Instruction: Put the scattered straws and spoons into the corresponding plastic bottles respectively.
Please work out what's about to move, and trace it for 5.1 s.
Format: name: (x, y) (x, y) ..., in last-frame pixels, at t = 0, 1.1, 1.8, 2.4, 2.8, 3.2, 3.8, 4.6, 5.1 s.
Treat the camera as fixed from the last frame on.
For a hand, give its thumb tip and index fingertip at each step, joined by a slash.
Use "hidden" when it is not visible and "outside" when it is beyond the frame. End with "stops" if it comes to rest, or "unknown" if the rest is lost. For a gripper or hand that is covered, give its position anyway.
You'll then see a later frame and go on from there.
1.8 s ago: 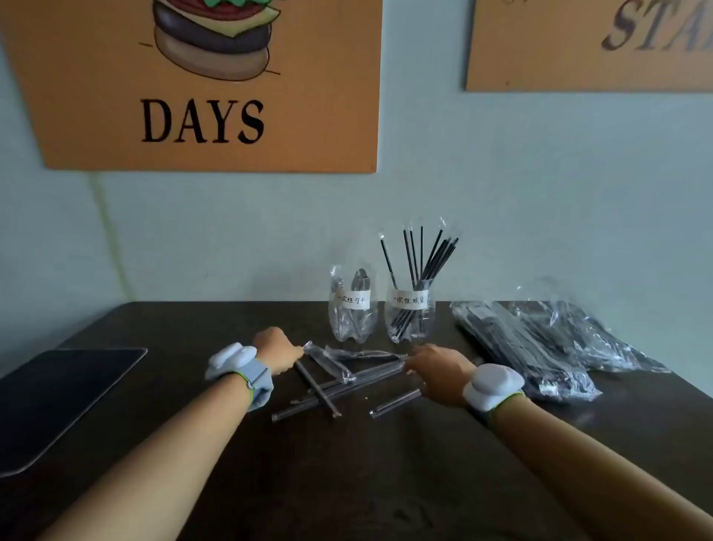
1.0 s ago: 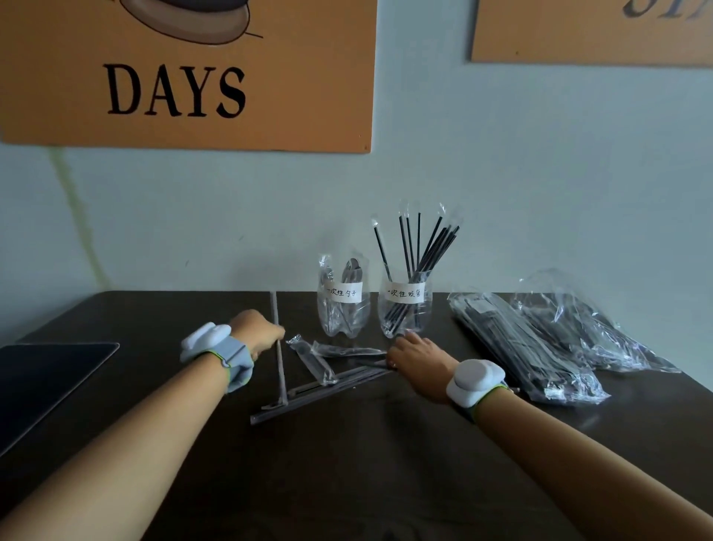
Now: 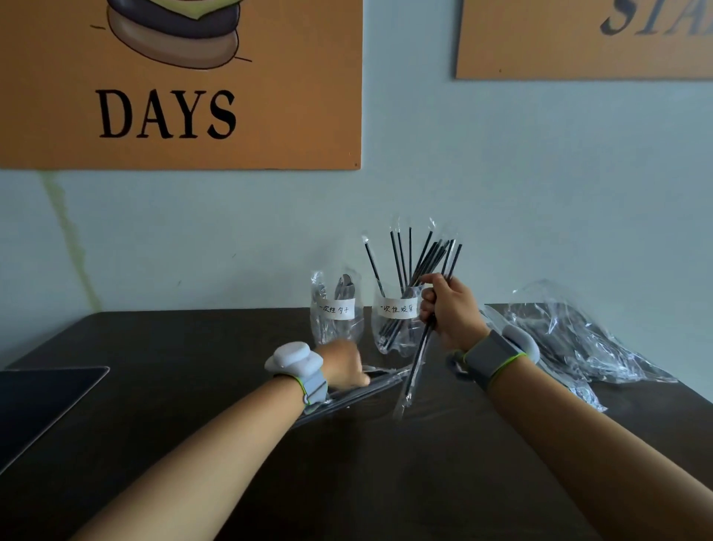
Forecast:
small bunch of wrapped black straws: (354, 394) (400, 308) (412, 285) (407, 215) (400, 276) hidden hidden hidden hidden
wrapped plastic spoon: (310, 384) (310, 384) (310, 384) (310, 384) (310, 384) (310, 384) (297, 379) (348, 312) (339, 295)
wrapped plastic spoon: (346, 367) (346, 367) (346, 367) (346, 367) (346, 367) (346, 367) (333, 377) (364, 302) (359, 292)
left hand: (371, 373)/(346, 385) (399, 297)/(407, 284) (419, 294)/(416, 313) (420, 222)/(402, 240) (409, 254)/(395, 254) (335, 321)/(329, 326) (283, 379)/(295, 365) (339, 299)/(337, 276) (339, 267)/(340, 252)
right hand: (433, 278)/(422, 281) (385, 276)/(380, 286) (393, 223)/(408, 250) (453, 212)/(444, 212) (441, 224)/(433, 222) (372, 280)/(367, 287) (354, 374)/(343, 363) (351, 282)/(342, 290) (344, 281)/(335, 285)

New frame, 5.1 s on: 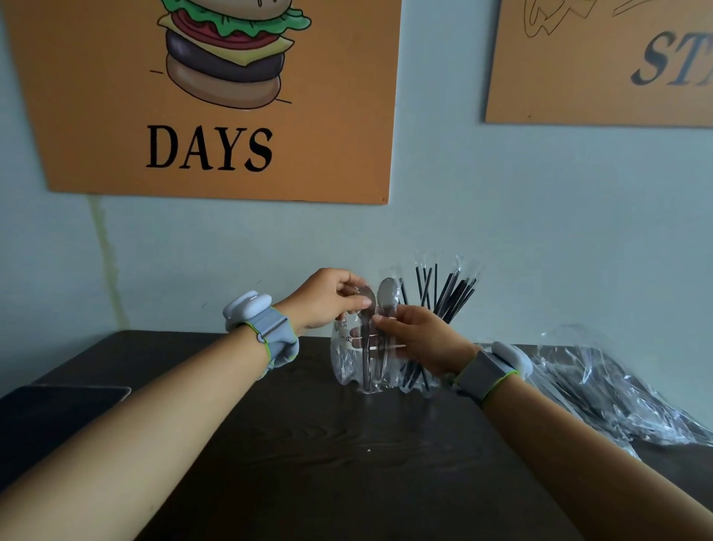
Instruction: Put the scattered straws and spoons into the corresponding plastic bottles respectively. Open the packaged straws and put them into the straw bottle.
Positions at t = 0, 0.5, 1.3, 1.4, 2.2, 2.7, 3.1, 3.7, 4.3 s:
wrapped plastic spoon: (367, 332) (348, 259) (355, 340) (357, 341) hidden hidden hidden hidden hidden
wrapped plastic spoon: (387, 329) (360, 244) (365, 338) (367, 338) hidden hidden hidden hidden hidden
clear plastic straw bag with white label: (568, 404) (568, 404) hidden hidden (542, 400) (558, 346) (515, 280) (441, 358) (440, 375)
large bundle of wrapped black straws: (565, 402) (565, 402) hidden hidden (536, 394) (553, 340) (507, 274) (438, 352) (437, 369)
left hand: (367, 302)/(368, 287) (353, 232)/(340, 241) (370, 304)/(349, 290) (370, 283)/(346, 269) (419, 266)/(412, 242) (444, 281)/(443, 261) (474, 231)/(432, 233) (443, 318)/(444, 303) (450, 294)/(415, 264)
right hand: (373, 318)/(363, 322) (404, 304)/(398, 296) (431, 299)/(420, 296) (446, 296)/(435, 293) (501, 416)/(537, 383) (527, 347)/(547, 337) (485, 310)/(494, 267) (401, 388)/(422, 325) (393, 408)/(419, 347)

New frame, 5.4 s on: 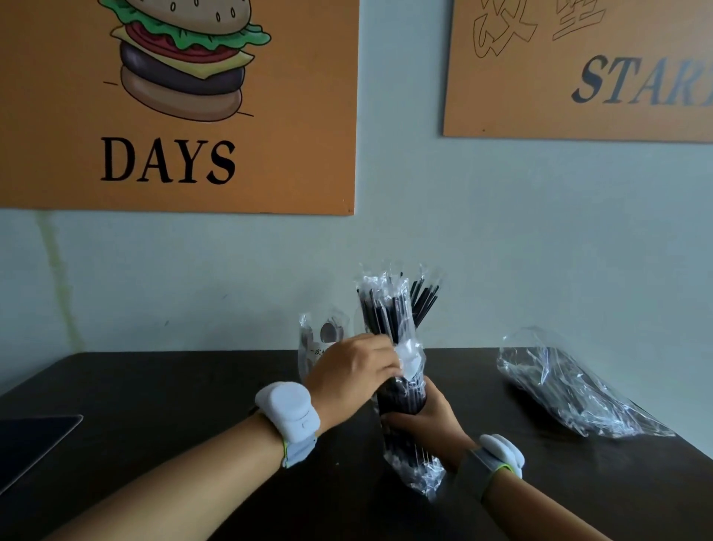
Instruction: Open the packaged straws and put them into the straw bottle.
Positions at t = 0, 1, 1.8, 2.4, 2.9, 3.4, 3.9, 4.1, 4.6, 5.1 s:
clear plastic straw bag with white label: (405, 402) (395, 391) (411, 382) (435, 375) (430, 404) (423, 418) stops
large bundle of wrapped black straws: (399, 374) (386, 360) (415, 316) (390, 261) (380, 219) (399, 255) (404, 279) (402, 289) (408, 275) (400, 300)
left hand: (403, 371)/(394, 371) (411, 312)/(376, 303) (406, 280)/(369, 274) (359, 217)/(341, 209) (354, 178)/(332, 168) (388, 220)/(369, 210) (408, 257)/(393, 245) (408, 271)/(394, 259) (418, 249)/(395, 243) (393, 246)/(388, 250)
right hand: (384, 424)/(396, 387) (363, 384)/(383, 342) (394, 394)/(406, 343) (436, 387)/(434, 343) (430, 403)/(423, 335) (410, 334)/(435, 309) (388, 339)/(421, 299) (380, 345)/(405, 304) (377, 306)/(407, 266) (375, 326)/(400, 283)

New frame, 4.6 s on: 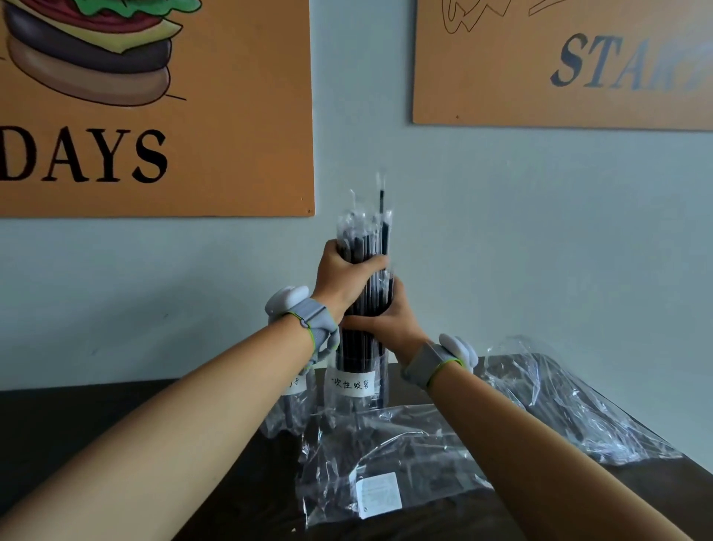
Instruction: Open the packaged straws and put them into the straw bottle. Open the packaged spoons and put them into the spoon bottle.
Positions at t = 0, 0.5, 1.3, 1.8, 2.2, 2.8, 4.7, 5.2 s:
large bundle of wrapped black straws: (361, 301) (358, 330) (353, 325) (351, 336) stops
clear plastic spoon bag: (570, 408) (570, 408) (570, 408) (570, 408) (554, 400) (557, 343) (353, 475) (369, 494)
bundle of wrapped plastic spoons: (573, 418) (573, 418) (573, 418) (573, 418) (564, 420) (555, 357) (347, 489) (355, 488)
left hand: (387, 256)/(360, 249) (356, 253)/(351, 257) (380, 224)/(363, 196) (384, 227)/(376, 213) (446, 282)/(449, 257) (441, 316)/(444, 299) (317, 512)/(305, 458) unknown
right hand: (340, 325)/(376, 275) (340, 350)/(369, 294) (334, 348)/(380, 291) (397, 344)/(418, 296) (529, 365)/(566, 359) (583, 323)/(573, 322) (365, 422)/(363, 421) (375, 400)/(376, 415)

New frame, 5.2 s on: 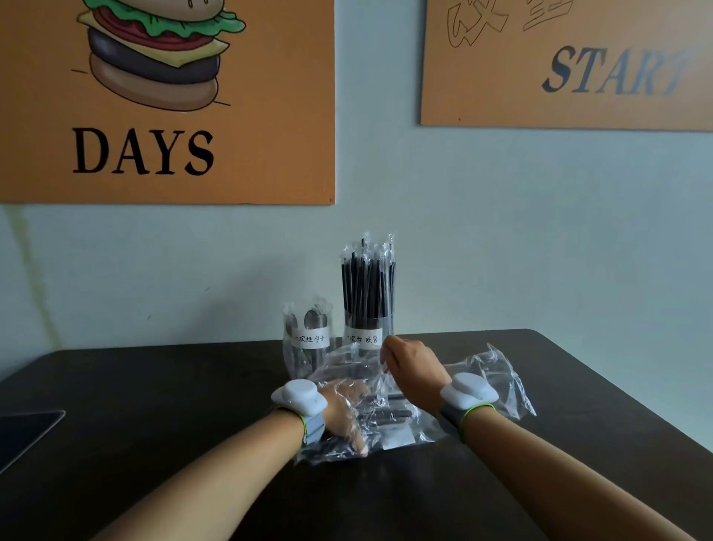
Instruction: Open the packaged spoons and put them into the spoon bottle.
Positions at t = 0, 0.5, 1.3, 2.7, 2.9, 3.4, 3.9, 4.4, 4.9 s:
clear plastic spoon bag: (384, 396) (396, 396) (480, 379) stops
bundle of wrapped plastic spoons: (372, 406) (377, 407) (311, 285) (312, 270) (284, 238) (298, 245) (297, 273) (301, 294) (305, 322)
right hand: (388, 344)/(388, 357) (404, 358)/(396, 359) (329, 303)/(349, 250) (301, 330)/(337, 292) (319, 361)/(337, 339) (316, 322)/(315, 296) (327, 321)/(318, 312) (326, 320)/(315, 313) (325, 315)/(316, 306)

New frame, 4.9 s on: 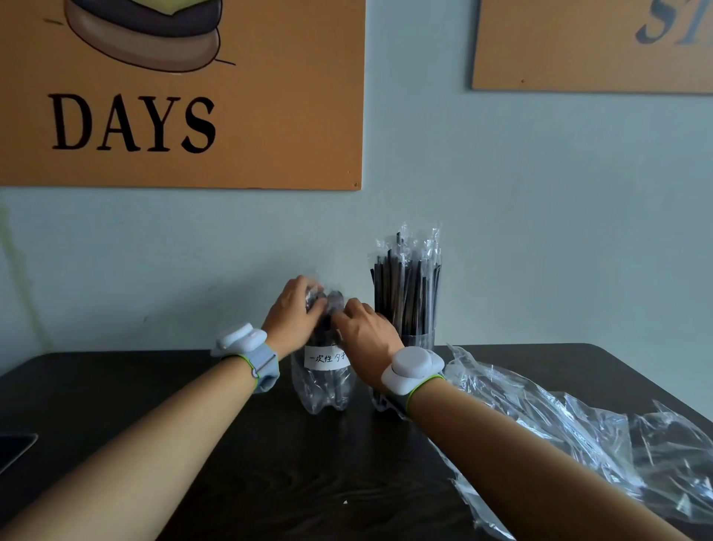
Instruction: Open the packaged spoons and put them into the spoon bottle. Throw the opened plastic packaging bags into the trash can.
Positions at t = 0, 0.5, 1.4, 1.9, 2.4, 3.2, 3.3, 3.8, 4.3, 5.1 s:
clear plastic straw bag with white label: (479, 504) (479, 504) (479, 504) (479, 504) (566, 477) (529, 402) (505, 386) (108, 444) hidden outside
clear plastic spoon bag: (568, 429) (568, 429) (568, 429) (632, 460) (594, 443) (543, 380) (520, 364) (93, 446) hidden outside
left hand: (325, 298)/(317, 293) (331, 298)/(343, 300) (507, 398)/(503, 346) (580, 423)/(570, 323) outside/(560, 433) (614, 430)/(530, 315) (588, 457)/(498, 291) outside/(99, 337) unknown
right hand: (348, 329)/(338, 317) (348, 329)/(335, 304) (509, 472)/(514, 349) (604, 369)/(569, 361) outside/(561, 419) (559, 385)/(529, 366) (528, 369)/(504, 355) (17, 425)/(53, 446) unknown

